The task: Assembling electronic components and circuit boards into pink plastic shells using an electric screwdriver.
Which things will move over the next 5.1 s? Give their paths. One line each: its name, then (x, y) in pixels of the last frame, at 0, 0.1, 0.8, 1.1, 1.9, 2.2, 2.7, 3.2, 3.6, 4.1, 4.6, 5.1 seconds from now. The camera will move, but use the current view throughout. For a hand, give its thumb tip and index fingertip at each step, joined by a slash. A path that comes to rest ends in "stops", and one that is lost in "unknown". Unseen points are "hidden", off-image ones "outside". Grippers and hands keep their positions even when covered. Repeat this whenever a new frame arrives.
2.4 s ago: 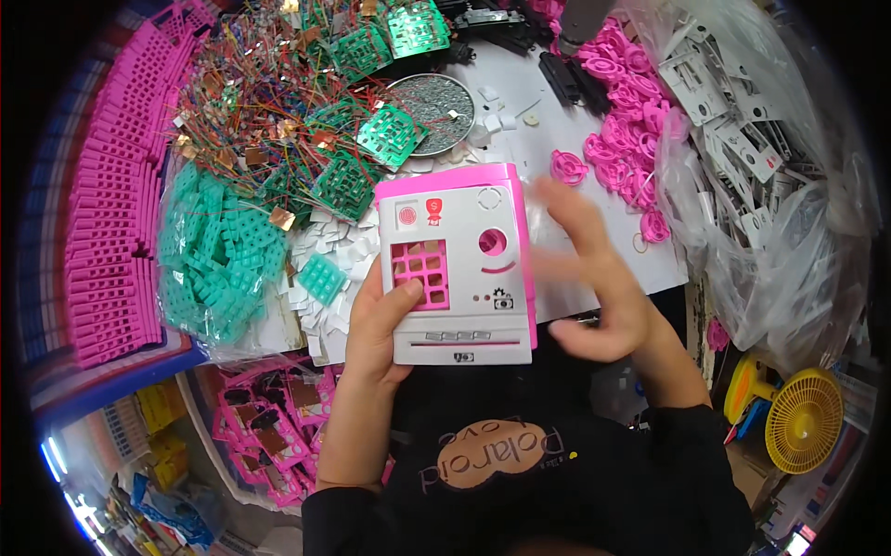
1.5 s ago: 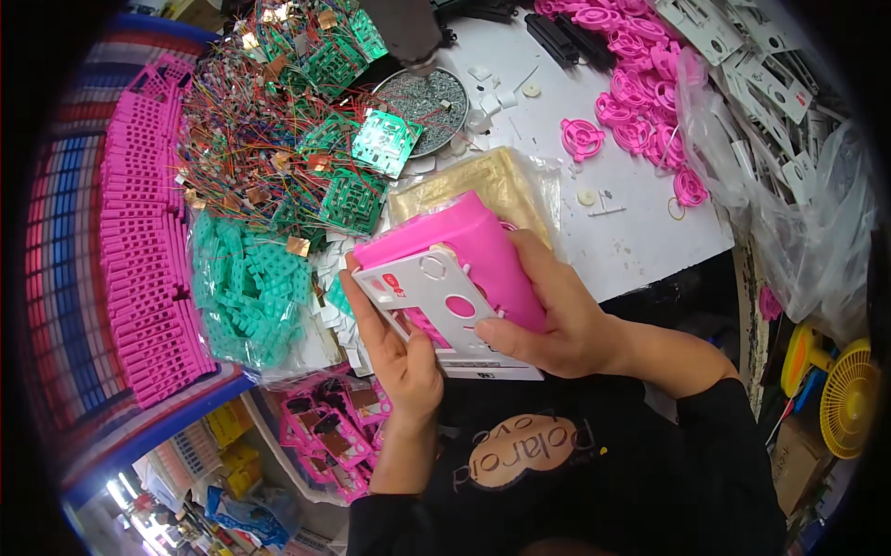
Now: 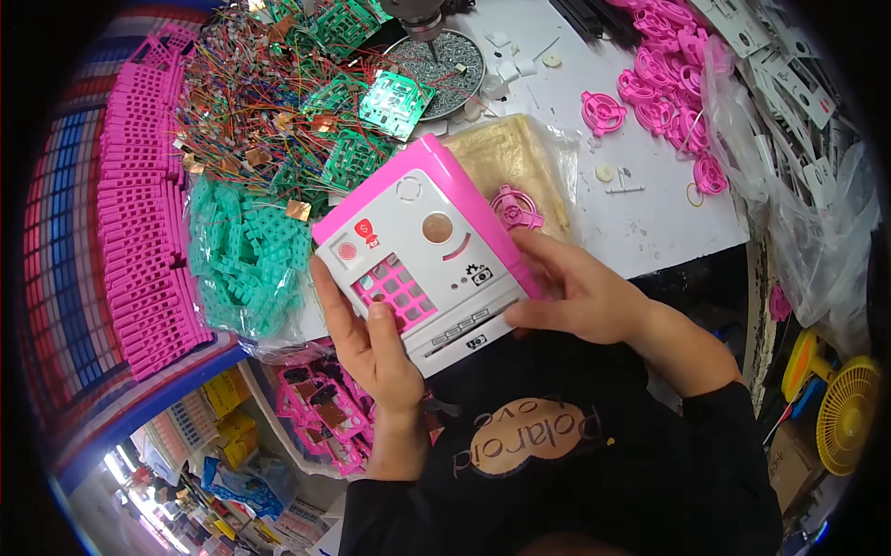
pink plastic shell with white faceplate: (425, 257) (430, 252) (425, 256) (434, 238) (444, 213) (436, 220) (457, 231) (445, 273) (471, 265) (474, 255) (476, 252) (476, 265)
clear plastic bin of pink parts: (323, 410) (323, 410) (323, 410) (323, 410) (323, 410) (342, 423) (353, 402) (336, 409) (344, 398) (353, 402) stops
left hand: (380, 302)/(323, 256) (384, 301)/(325, 256) (306, 263)/(343, 239) (346, 254)/(381, 242) (468, 385)/(461, 380) (488, 439)/(467, 435) (467, 371)/(464, 365) (443, 401)/(441, 394) (449, 392)/(446, 388) (455, 385)/(451, 382) (458, 385)/(449, 379) (452, 394)/(448, 389)
right hand: (508, 320)/(479, 248) (515, 314)/(487, 248) (521, 336)/(495, 291) (526, 311)/(506, 260) (580, 305)/(541, 217) (568, 307)/(519, 221) (584, 331)/(549, 231) (543, 357)/(512, 264) (568, 356)/(545, 267) (568, 343)/(549, 257) (573, 341)/(550, 254) (570, 344)/(546, 262)

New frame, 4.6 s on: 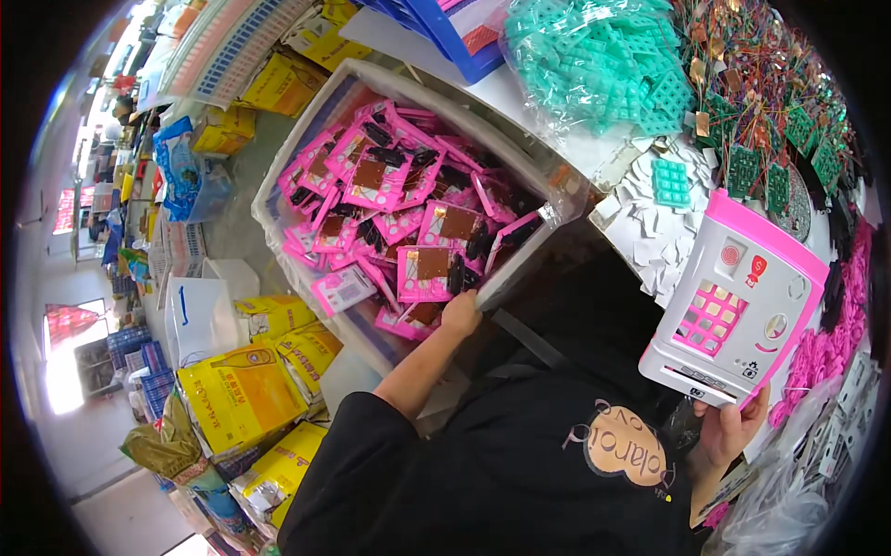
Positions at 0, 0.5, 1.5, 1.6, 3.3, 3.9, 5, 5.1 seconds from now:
pink plastic shell with white faceplate: (735, 302) (729, 307) (734, 294) (741, 298) (751, 308) (762, 287) stops
clear plastic bin of pink parts: (411, 220) (405, 215) (406, 198) stops
left hand: (475, 311)/(473, 298) (463, 311)/(462, 304) (684, 213)/(695, 211) (695, 214)/(706, 213) (719, 275)/(741, 233) (719, 316)/(741, 308) (720, 261)/(736, 257) (718, 258)/(733, 256)
right hand: (727, 406)/(753, 353) (724, 406)/(744, 352) (697, 388)/(716, 340) (700, 388)/(720, 339) (745, 344)/(763, 315) (747, 328)/(768, 297) (821, 315)/(820, 311) (817, 310)/(817, 310)

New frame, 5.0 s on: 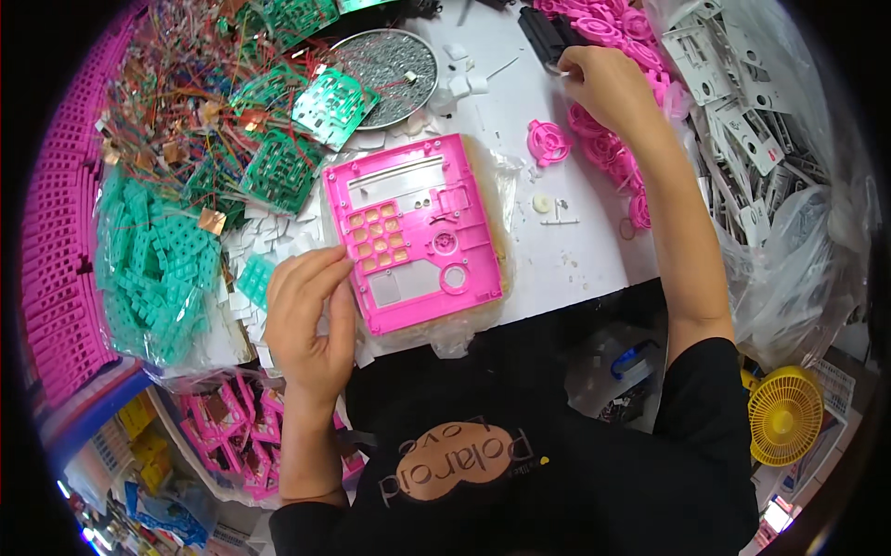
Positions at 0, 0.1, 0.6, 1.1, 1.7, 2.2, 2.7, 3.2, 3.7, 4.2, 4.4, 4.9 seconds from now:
small white plastic disc: hidden hidden hidden hidden (449, 332) (468, 242) (460, 242) (453, 242) stops
dark grey electric screwdriver: outside outside outside outside outside outside hidden hidden hidden (566, 19) (562, 40) (660, 274)
left hand: (346, 284)/(349, 263) (343, 283)/(347, 264) (355, 299)/(360, 279) (353, 308)/(360, 288) (448, 348)/(451, 334) (423, 294)/(427, 262) (411, 267)/(428, 239) (415, 262)/(431, 235) (395, 81)/(385, 73) (379, 52)/(380, 54) (390, 35)/(376, 43) (451, 290)/(454, 277)
right hand: (574, 74)/(571, 70) (567, 74)/(570, 71) (567, 66)/(573, 64) (547, 53)/(538, 44) (455, 330)/(437, 301) (476, 244)/(482, 237) (459, 226)/(474, 217) (457, 225)/(467, 214) unknown

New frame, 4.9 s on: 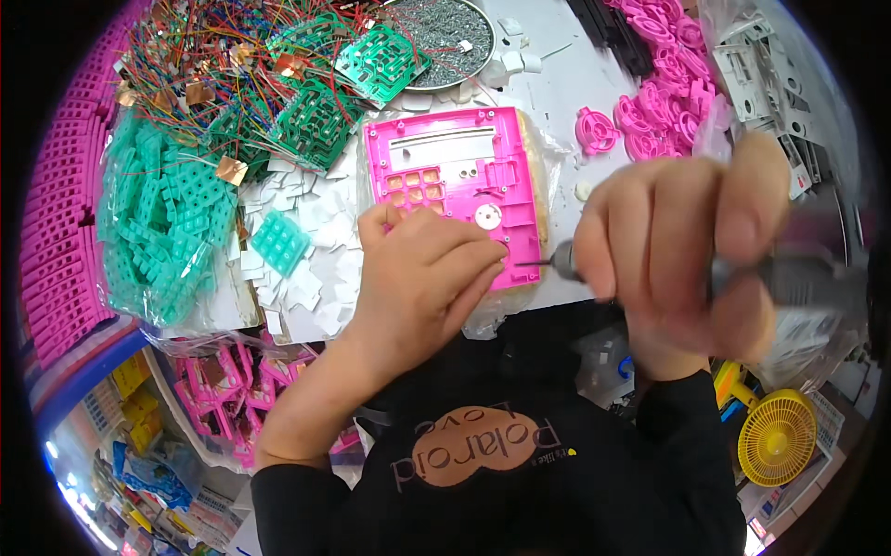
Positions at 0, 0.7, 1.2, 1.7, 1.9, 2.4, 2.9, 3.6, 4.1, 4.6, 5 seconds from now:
dark grey electric screwdriver: (752, 275) (745, 245) (702, 195) (736, 137) (732, 80) hidden hidden (730, 56) stops
teal rubber keypad: (278, 242) (278, 242) (278, 242) (282, 243) (283, 244) (280, 243) (391, 96) (404, 270) (415, 202) (405, 199) (412, 201)
left hand: (486, 268)/(495, 254) (488, 264)/(487, 231) (482, 255)/(478, 217) (355, 257)/(329, 228) (296, 257)/(274, 235) (276, 265)/(256, 243) (301, 262)/(263, 223) (400, 297)/(392, 280) (356, 283)/(347, 266) (342, 263)/(338, 250) (396, 80)/(377, 61)
right hand: (737, 294)/(732, 198) (657, 265)/(658, 187) (468, 218)/(508, 185) (790, 123)/(736, 45) (737, 52)/outside (308, 254)/(272, 207) (391, 76)/(374, 77) (431, 246)/(421, 217) (421, 184)/(427, 163) (443, 309)/(402, 220) (443, 321)/(395, 227)

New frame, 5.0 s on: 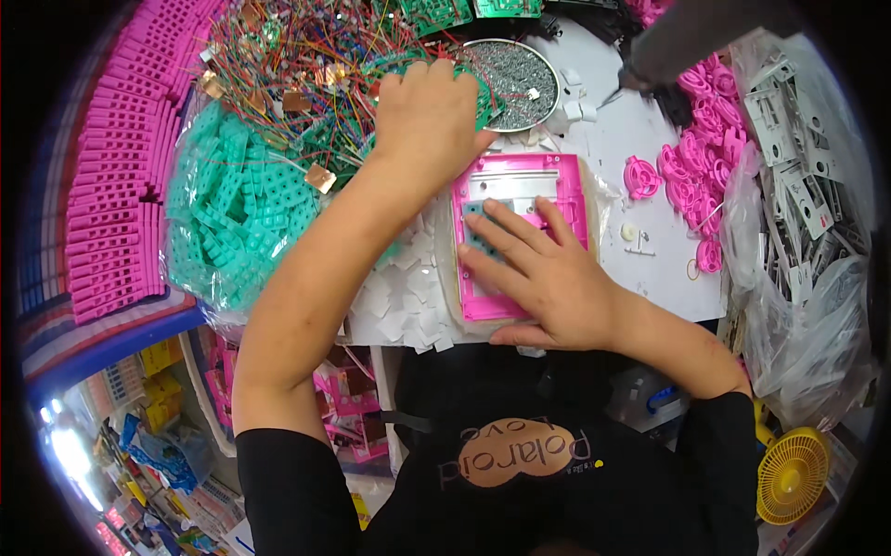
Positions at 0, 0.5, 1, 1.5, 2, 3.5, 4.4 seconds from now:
green and brown circuit board with wires: (471, 97) (276, 58) (454, 200) (467, 204) (440, 281) (405, 271) (373, 315)
left hand: (475, 120)/(460, 101) (290, 85)/(304, 75) (411, 253)/(425, 231) (409, 302)/(418, 278) (431, 280)/(464, 216) (422, 295)/(424, 267) (374, 342)/(392, 283)
right hand: (499, 336)/(469, 248) (499, 310)/(480, 262) (490, 171)/(457, 174) (502, 203)/(445, 189) (448, 290)/(430, 287) (473, 237)/(458, 233) (516, 240)/(484, 213)

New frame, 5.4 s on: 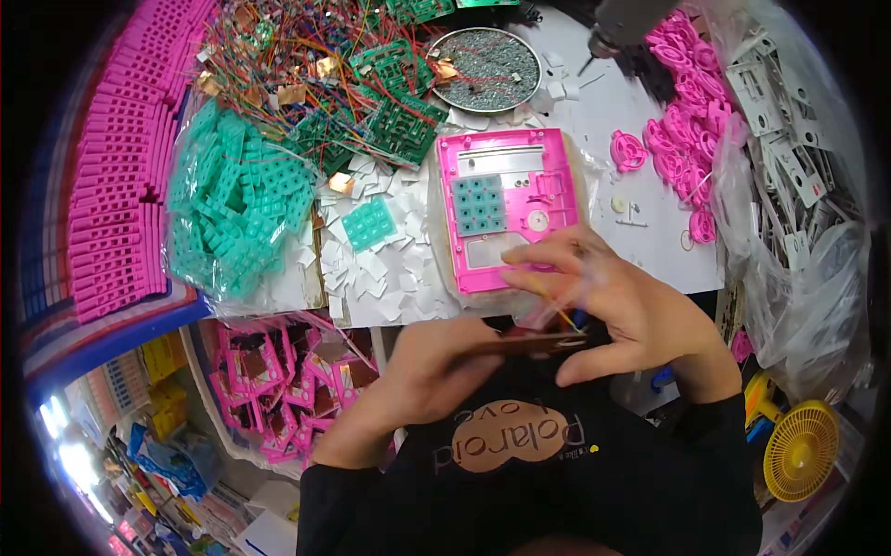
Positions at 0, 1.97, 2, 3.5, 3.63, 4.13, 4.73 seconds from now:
dark grey electric screwdriver: (626, 21) (626, 21) (626, 21) (623, 29) (598, 152) (607, 148) (586, 122)
green and brown circuit board with wires: (518, 343) (475, 196) stops
left hand: (494, 356)/(504, 339) (477, 51)/(476, 51) (483, 50)/(479, 50) (485, 235)/(481, 232) (489, 232)/(484, 223) (487, 233)/(486, 216) (491, 235)/(484, 227)
right hand: (545, 348)/(517, 303) (494, 280)/(487, 217) (495, 279)/(488, 217) (565, 44)/(526, 31) (544, 189)/(520, 134) (507, 198)/(504, 150) (485, 186)/(478, 145)

